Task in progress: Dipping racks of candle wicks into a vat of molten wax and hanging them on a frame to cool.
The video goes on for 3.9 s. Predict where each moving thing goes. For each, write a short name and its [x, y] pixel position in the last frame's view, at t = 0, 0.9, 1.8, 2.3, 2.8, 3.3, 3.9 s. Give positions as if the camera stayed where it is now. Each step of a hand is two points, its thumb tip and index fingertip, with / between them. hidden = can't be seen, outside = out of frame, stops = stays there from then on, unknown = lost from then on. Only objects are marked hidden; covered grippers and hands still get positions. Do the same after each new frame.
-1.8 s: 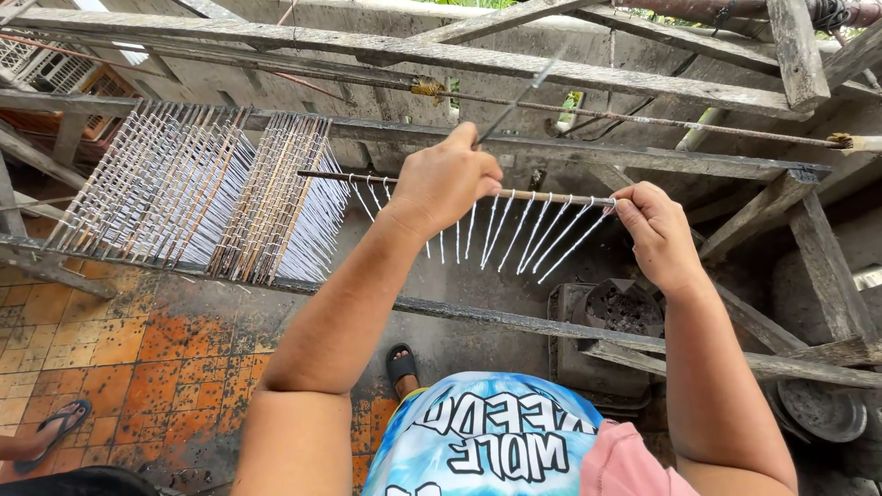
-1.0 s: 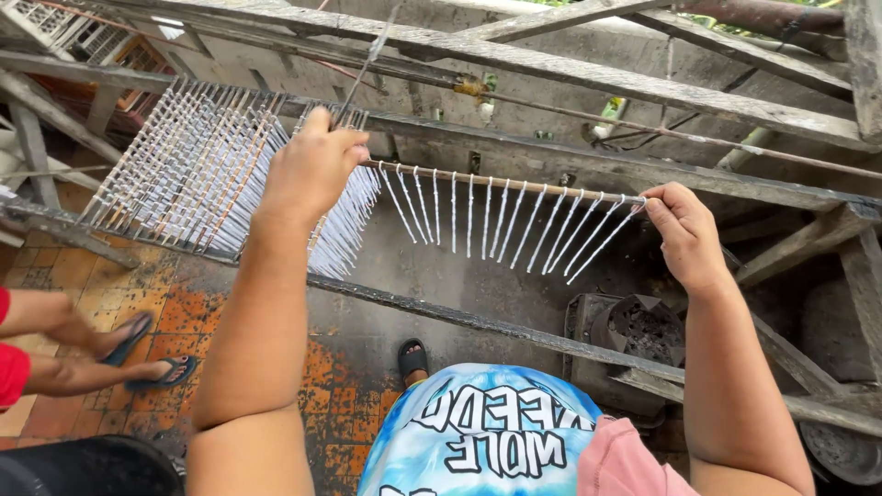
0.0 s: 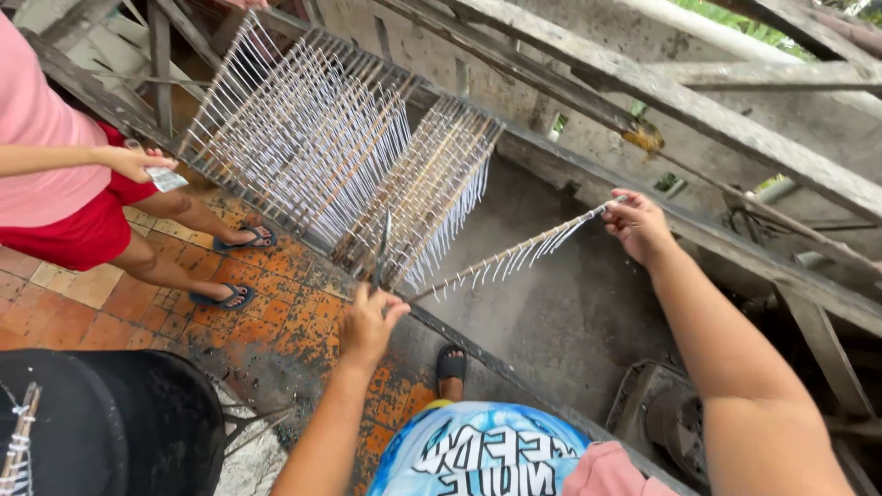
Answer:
wooden rod with white wicks: [510, 252] [455, 209] [451, 205] [452, 202] [459, 203] [459, 203] hidden
wax-coated metal knife: [383, 255] hidden hidden hidden [357, 281] outside outside
left hand: [407, 308]/[397, 305] [404, 290]/[397, 291] [395, 286]/[386, 287] [399, 288]/[387, 288] [351, 328]/[345, 302] outside outside
right hand: [606, 205]/[614, 192] [510, 135]/[517, 135] [503, 130]/[510, 130] [505, 129]/[508, 132] [531, 205]/[538, 204] [505, 315]/[527, 276] outside

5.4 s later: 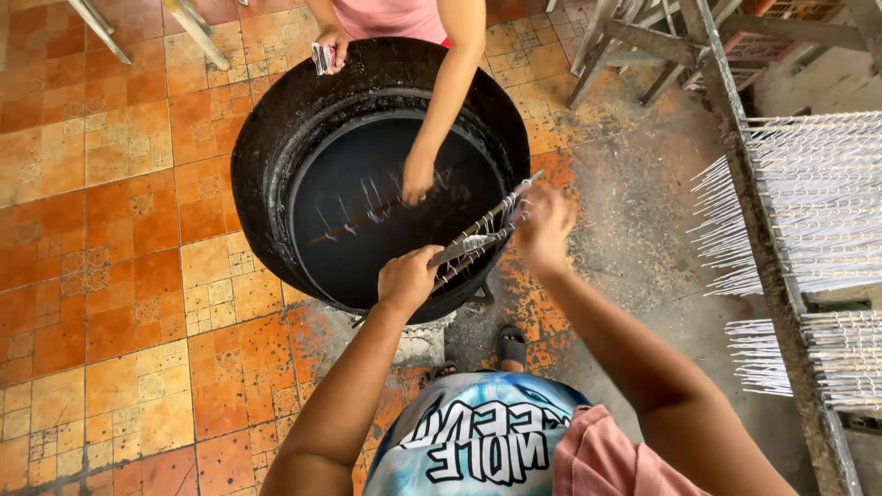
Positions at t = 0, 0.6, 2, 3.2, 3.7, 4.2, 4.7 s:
wooden rod with white wicks: [462, 237] [462, 232] [409, 169] [352, 111] outside outside [255, 114]
wax-coated metal knife: [466, 247] [452, 249] [421, 177] [375, 117] [204, 5] [118, 13] [214, 141]
left hand: [435, 261]/[443, 250] [434, 259]/[441, 243] [391, 196]/[399, 181] [346, 145]/[348, 125] [230, 26]/[176, 13] [146, 41]/[136, 0] [188, 163]/[202, 160]
right hand: [520, 197]/[520, 185] [537, 152]/[535, 165] [460, 304]/[450, 265] [457, 306]/[451, 265] [456, 306]/[452, 264] [451, 302]/[451, 262] [492, 246]/[501, 193]

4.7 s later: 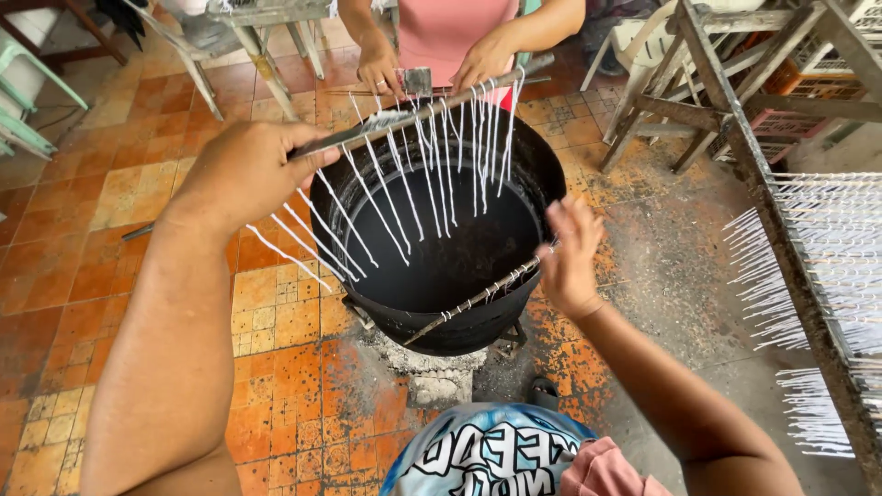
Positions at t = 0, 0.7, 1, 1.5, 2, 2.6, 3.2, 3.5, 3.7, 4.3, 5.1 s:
wooden rod with white wicks: [351, 141] [514, 320] [672, 453] outside [776, 471] [755, 446] [756, 442] [766, 443] [785, 438] [854, 423] [792, 412]
wax-coated metal knife: [347, 135] [482, 303] [643, 413] outside outside outside outside outside outside outside outside
left hand: [329, 147]/[335, 149] [477, 329]/[471, 330] [621, 458]/[630, 377] outside outside outside outside outside outside outside outside
right hand: [538, 251]/[547, 208] [843, 358]/[811, 324] outside outside outside outside outside outside outside outside outside

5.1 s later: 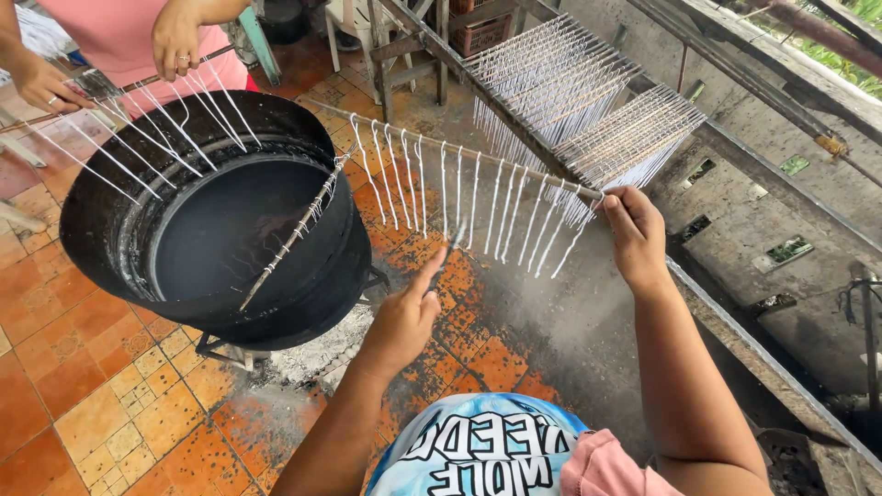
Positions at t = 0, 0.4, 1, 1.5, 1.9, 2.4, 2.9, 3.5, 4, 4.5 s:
wooden rod with white wicks: [462, 150] [469, 174] [466, 176] [461, 177] [458, 176] [459, 182] [458, 185] [456, 188] [470, 172] [469, 173]
wax-coated metal knife: [449, 252] [491, 214] [503, 215] [468, 204] [448, 204] [481, 214] [483, 198] [500, 187] [385, 186] [392, 164]
left hand: [425, 298]/[434, 249] [455, 270]/[473, 219] [467, 272]/[488, 220] [438, 262]/[452, 210] [418, 265]/[430, 213] [446, 270]/[462, 217] [450, 264]/[464, 207] [465, 252]/[481, 197] [375, 245]/[369, 190] [412, 193]/[414, 189]
right hand: [609, 194]/[596, 206] [613, 215]/[603, 220] [604, 219]/[595, 223] [596, 217]/[589, 220] [602, 213]/[592, 218] [599, 217]/[591, 222] [596, 219]/[590, 225] [592, 221]/[586, 222] [613, 209]/[603, 215] [619, 213]/[609, 219]

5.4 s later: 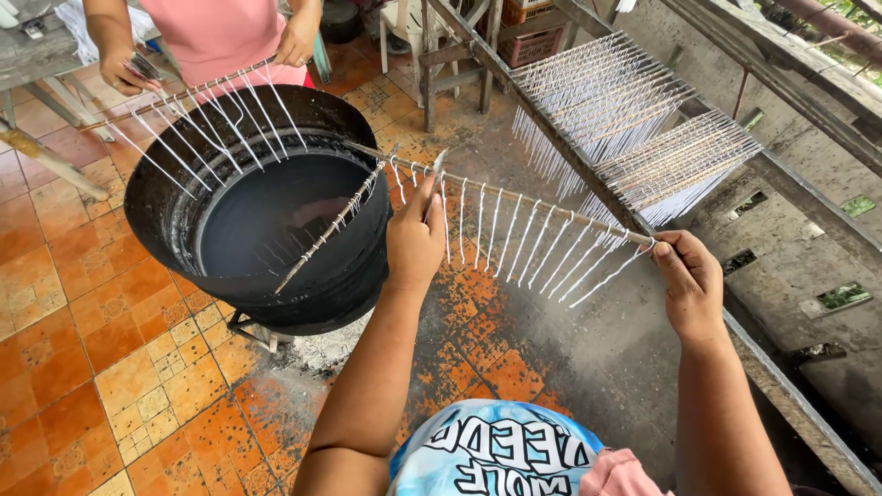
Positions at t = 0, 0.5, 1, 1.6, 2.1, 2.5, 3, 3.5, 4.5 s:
wooden rod with white wicks: [503, 193] [498, 193] [507, 195] [519, 205] [535, 217] [606, 233] [788, 256] [881, 196] [735, 189]
wax-coated metal knife: [434, 179] [401, 174] [406, 171] [406, 170] [476, 194] [452, 124] [611, 136] [714, 92] [631, 199]
left hand: [434, 198]/[435, 174] [404, 193]/[410, 166] [406, 194]/[412, 164] [409, 194]/[419, 165] [465, 219]/[485, 191] [462, 153]/[471, 132] [613, 167]/[622, 160] [717, 131]/[722, 126] [643, 218]/[640, 215]
right hand: [659, 242]/[647, 248] [655, 241]/[643, 247] [659, 244]/[647, 250] [669, 265]/[656, 272] [683, 300]/[669, 303] [759, 335]/[742, 336] outside outside [796, 178]/[801, 181]

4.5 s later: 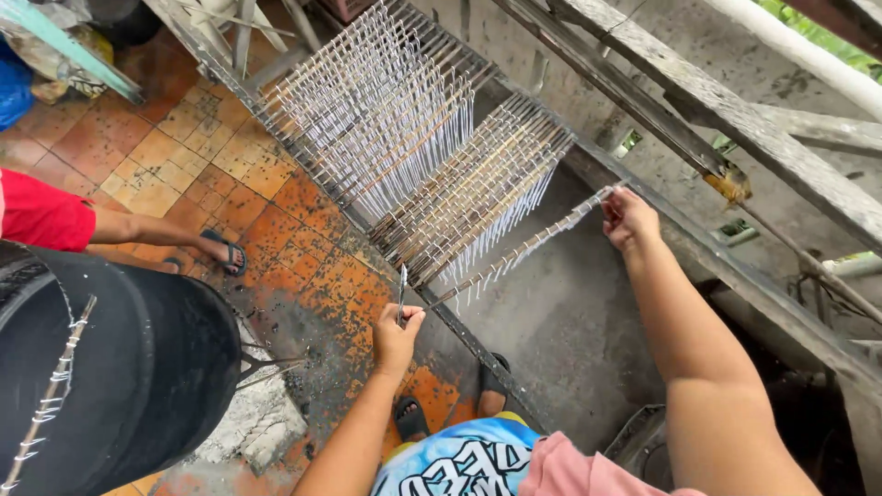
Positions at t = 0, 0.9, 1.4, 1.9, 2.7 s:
wooden rod with white wicks: [521, 249] [503, 211] [506, 209] [496, 220] hidden
wax-coated metal knife: [402, 292] [402, 267] [404, 266] [335, 344] outside
left hand: [421, 314]/[417, 311] [427, 286]/[420, 286] [430, 286]/[421, 287] [349, 356]/[358, 365] outside
right hand: [614, 186]/[623, 185] [571, 150]/[579, 145] [574, 157]/[578, 147] [546, 211]/[574, 185] outside

